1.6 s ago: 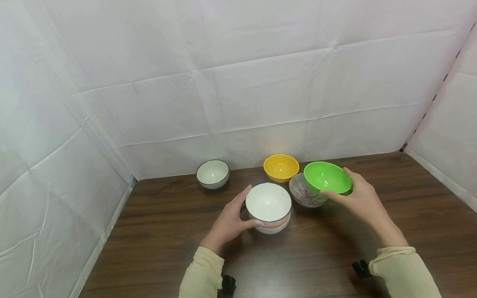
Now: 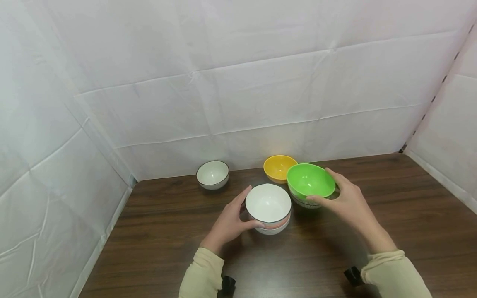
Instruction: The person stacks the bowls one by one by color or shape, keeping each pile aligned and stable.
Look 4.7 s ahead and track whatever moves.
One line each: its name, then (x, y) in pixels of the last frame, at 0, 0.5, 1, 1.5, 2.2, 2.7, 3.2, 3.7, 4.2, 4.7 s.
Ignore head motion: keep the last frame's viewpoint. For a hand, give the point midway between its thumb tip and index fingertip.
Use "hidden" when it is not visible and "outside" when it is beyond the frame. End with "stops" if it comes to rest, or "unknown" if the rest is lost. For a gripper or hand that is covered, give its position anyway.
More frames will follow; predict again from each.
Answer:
green plastic bowl: hidden (305, 183) (295, 184) (282, 190) (273, 197) (270, 200) stops

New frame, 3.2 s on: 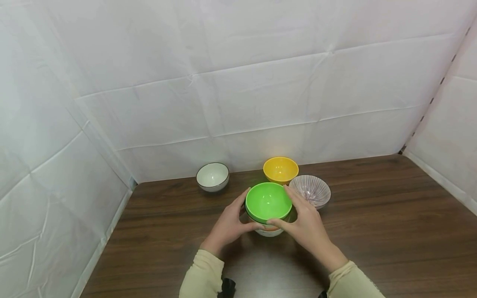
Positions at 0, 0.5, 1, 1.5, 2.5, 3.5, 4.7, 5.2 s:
right hand: (277, 202) (276, 202) (276, 202) (276, 202) (282, 196) (302, 184) (314, 191) (314, 191)

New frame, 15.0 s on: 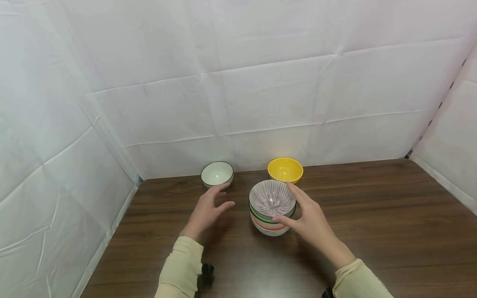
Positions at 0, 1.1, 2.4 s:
left hand: (234, 191) (223, 187) (211, 181)

